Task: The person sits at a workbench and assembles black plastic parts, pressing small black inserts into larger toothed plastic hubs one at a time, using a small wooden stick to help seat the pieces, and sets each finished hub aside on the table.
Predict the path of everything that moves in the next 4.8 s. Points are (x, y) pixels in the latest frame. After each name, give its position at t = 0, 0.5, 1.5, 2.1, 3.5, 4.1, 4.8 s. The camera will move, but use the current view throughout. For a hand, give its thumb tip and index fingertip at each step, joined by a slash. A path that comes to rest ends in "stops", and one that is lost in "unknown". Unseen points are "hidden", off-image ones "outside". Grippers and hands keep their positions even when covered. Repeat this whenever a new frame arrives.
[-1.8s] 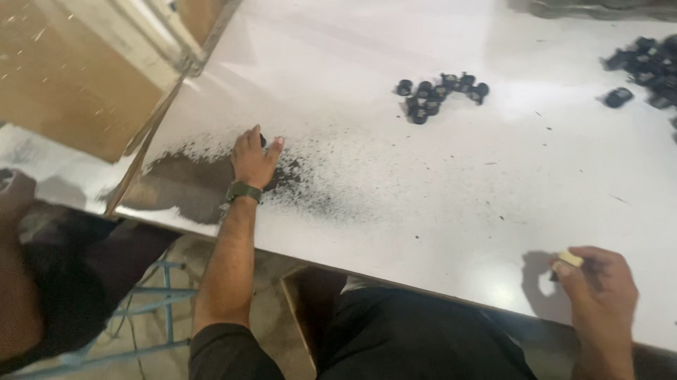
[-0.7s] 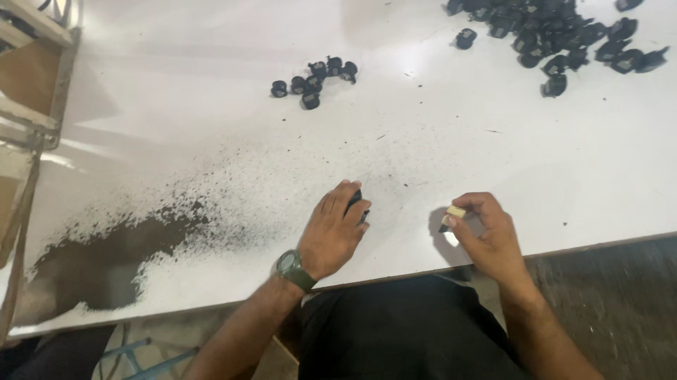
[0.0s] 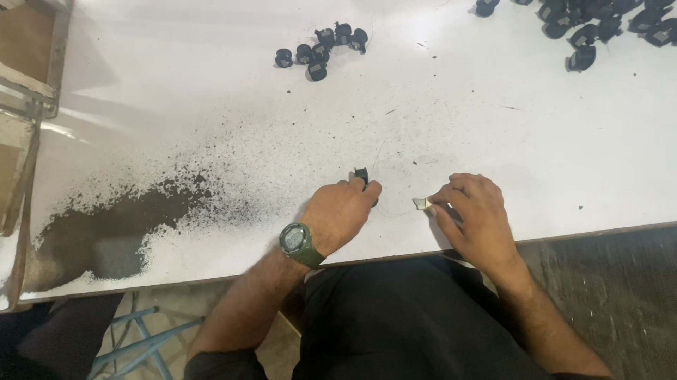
small blade with taped handle: (424, 204) (429, 199) (395, 212) (388, 246) (383, 246) (386, 209) (393, 213)
left hand: (361, 208)/(368, 189) (390, 239)/(370, 210) (363, 249)/(358, 237) (364, 243)/(361, 235) (355, 240)/(356, 230) (376, 243)/(356, 212) (374, 240)/(373, 223)
right hand: (434, 210)/(434, 199) (442, 212)/(431, 205) (386, 243)/(394, 225) (386, 246)/(384, 239) (382, 244)/(378, 243) (382, 247)/(382, 217) (385, 248)/(390, 222)

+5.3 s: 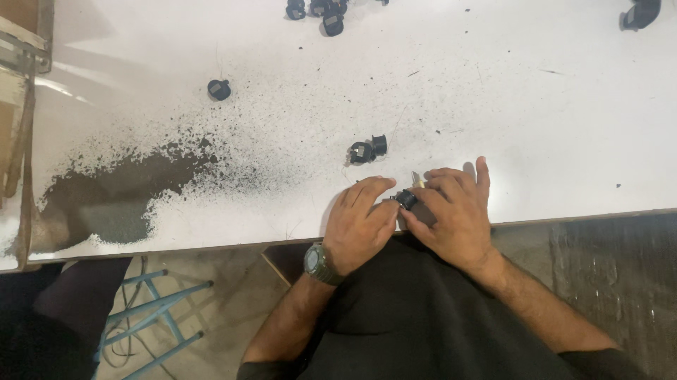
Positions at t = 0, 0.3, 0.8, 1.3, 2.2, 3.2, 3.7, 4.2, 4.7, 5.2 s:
small blade with taped handle: (419, 180) (418, 183) (426, 213) (428, 220) (426, 220) (458, 156) (418, 184) (431, 185) (430, 227) (430, 229)
small black plastic bobbin: (361, 152) (361, 152) (361, 152) (361, 152) (361, 152) (356, 146) (406, 209) (414, 202) stops
left hand: (393, 212)/(393, 204) (390, 200)/(387, 191) (396, 207)/(389, 206) (401, 209)/(393, 207) (397, 212)/(389, 209) (363, 154)/(348, 131) (399, 225)/(395, 207) (398, 224)/(397, 213) (402, 221)/(399, 211) (401, 222)/(399, 218)
right hand: (405, 214)/(414, 193) (407, 216)/(412, 194) (420, 215)/(426, 207) (422, 217)/(427, 212) (419, 219)/(424, 214) (468, 171)/(460, 164) (414, 229)/(412, 196) (415, 217)/(427, 195) (425, 227)/(431, 218) (422, 225)/(425, 217)

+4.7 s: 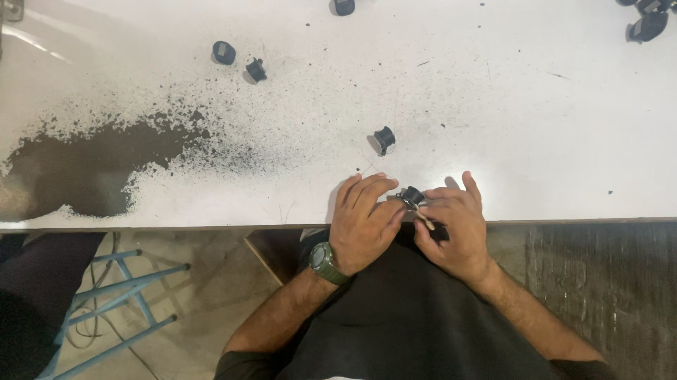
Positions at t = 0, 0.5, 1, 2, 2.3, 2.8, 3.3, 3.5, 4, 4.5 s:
small blade with taped handle: (425, 220) (425, 222) (426, 220) (431, 200) (434, 174) (439, 178) (439, 181) (438, 183) (440, 182) (437, 212)
small black plastic bobbin: (411, 196) (410, 196) (410, 193) (414, 190) (418, 191) (427, 195) stops
left hand: (400, 213)/(398, 203) (399, 213)/(398, 209) (400, 206)/(397, 200) (392, 206)/(394, 187) (399, 198)/(418, 171) (400, 205)/(405, 196) (400, 209)/(403, 198) (405, 217)/(408, 208) (408, 202)/(405, 193) (412, 211)/(406, 206)
right hand: (420, 220)/(427, 211) (417, 218)/(422, 210) (419, 216)/(423, 210) (430, 211)/(422, 203) (418, 206)/(427, 179) (424, 211)/(431, 190) (423, 211)/(433, 192) (421, 214)/(430, 194) (426, 216)/(432, 195) (434, 217)/(437, 208)

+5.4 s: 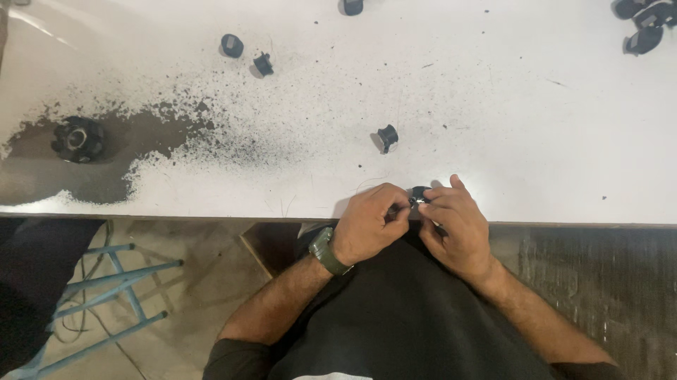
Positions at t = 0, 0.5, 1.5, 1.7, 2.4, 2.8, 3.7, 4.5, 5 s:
small blade with taped handle: (428, 215) (522, 141) (443, 171) (458, 180) (578, 190) (449, 199) (440, 211) (435, 211) (437, 200)
small black plastic bobbin: (420, 196) (574, 34) hidden hidden hidden hidden hidden hidden hidden
small black plastic bobbin: (388, 136) (391, 132) (422, 186) (424, 191) (424, 190) (424, 182) stops
left hand: (406, 211)/(403, 205) (388, 149)/(407, 134) (410, 200)/(414, 191) (408, 201)/(412, 190) (408, 193)/(412, 183) (408, 193)/(412, 185) (411, 201)/(412, 195) (412, 193)/(412, 188) (401, 193)/(400, 181)
right hand: (424, 216)/(424, 210) (516, 154)/(514, 148) (423, 204)/(435, 180) (445, 196)/(447, 186) (556, 191)/(591, 192) (441, 199)/(448, 185) (431, 208)/(437, 199) (428, 210)/(433, 206) (435, 207)/(432, 204)

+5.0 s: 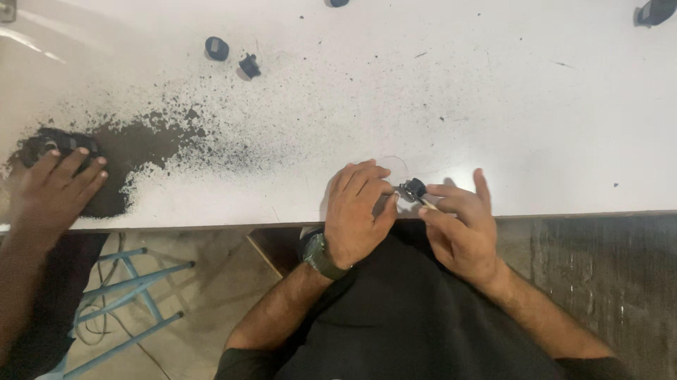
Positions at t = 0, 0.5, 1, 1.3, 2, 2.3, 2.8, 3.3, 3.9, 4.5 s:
small blade with taped handle: (428, 205) (434, 179) (437, 182) (441, 182) (443, 176) (440, 216) (435, 219) (446, 223) (361, 198) (437, 171)
small black plastic bobbin: (413, 190) (418, 196) (422, 201) (425, 198) (424, 194) (428, 195) (423, 196) (429, 200) hidden hidden
small black plastic bobbin: (250, 66) (250, 66) (250, 66) (250, 66) (250, 66) (250, 66) (250, 66) (250, 66) (250, 66) (244, 49)
left hand: (392, 198)/(391, 187) (405, 198)/(404, 192) (406, 203)/(408, 197) (405, 206)/(409, 202) (408, 199)/(404, 194) (413, 201)/(405, 198) (410, 205)/(404, 201) (417, 210)/(409, 206) (259, 173)/(252, 167) (262, 59)/(243, 53)
right hand: (428, 212)/(424, 210) (416, 211)/(425, 189) (419, 215)/(430, 195) (421, 212)/(434, 194) (427, 208)/(435, 187) (435, 217)/(446, 207) (425, 218)/(430, 211) (437, 221)/(440, 211) (357, 210)/(358, 202) (441, 184)/(448, 168)

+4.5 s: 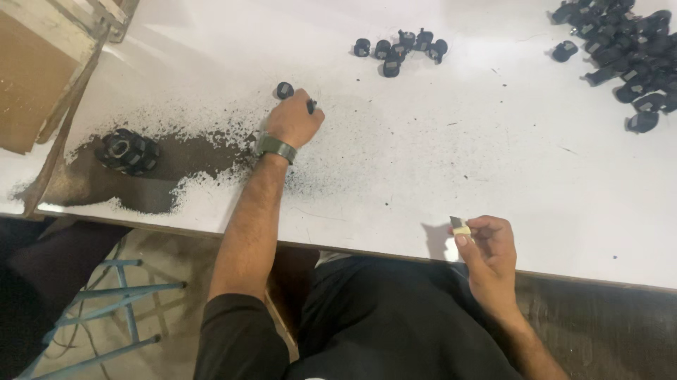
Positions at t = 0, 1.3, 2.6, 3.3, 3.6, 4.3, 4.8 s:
small blade with taped handle: (460, 228) (454, 253) (441, 261) (450, 241) stops
small black plastic bobbin: (311, 106) (432, 238) (430, 235) (432, 235) (431, 238) (435, 243) (437, 244)
left hand: (325, 116)/(309, 108) (423, 249)/(423, 240) (421, 242)/(421, 237) (418, 243)/(416, 228) (416, 239)/(419, 231) (419, 248)/(420, 239) (424, 240)/(424, 233)
right hand: (462, 240)/(469, 227) (445, 255)/(456, 246) (435, 260)/(441, 255) (449, 250)/(449, 241) (429, 254)/(443, 227) (431, 256)/(444, 239) (434, 257)/(444, 240)

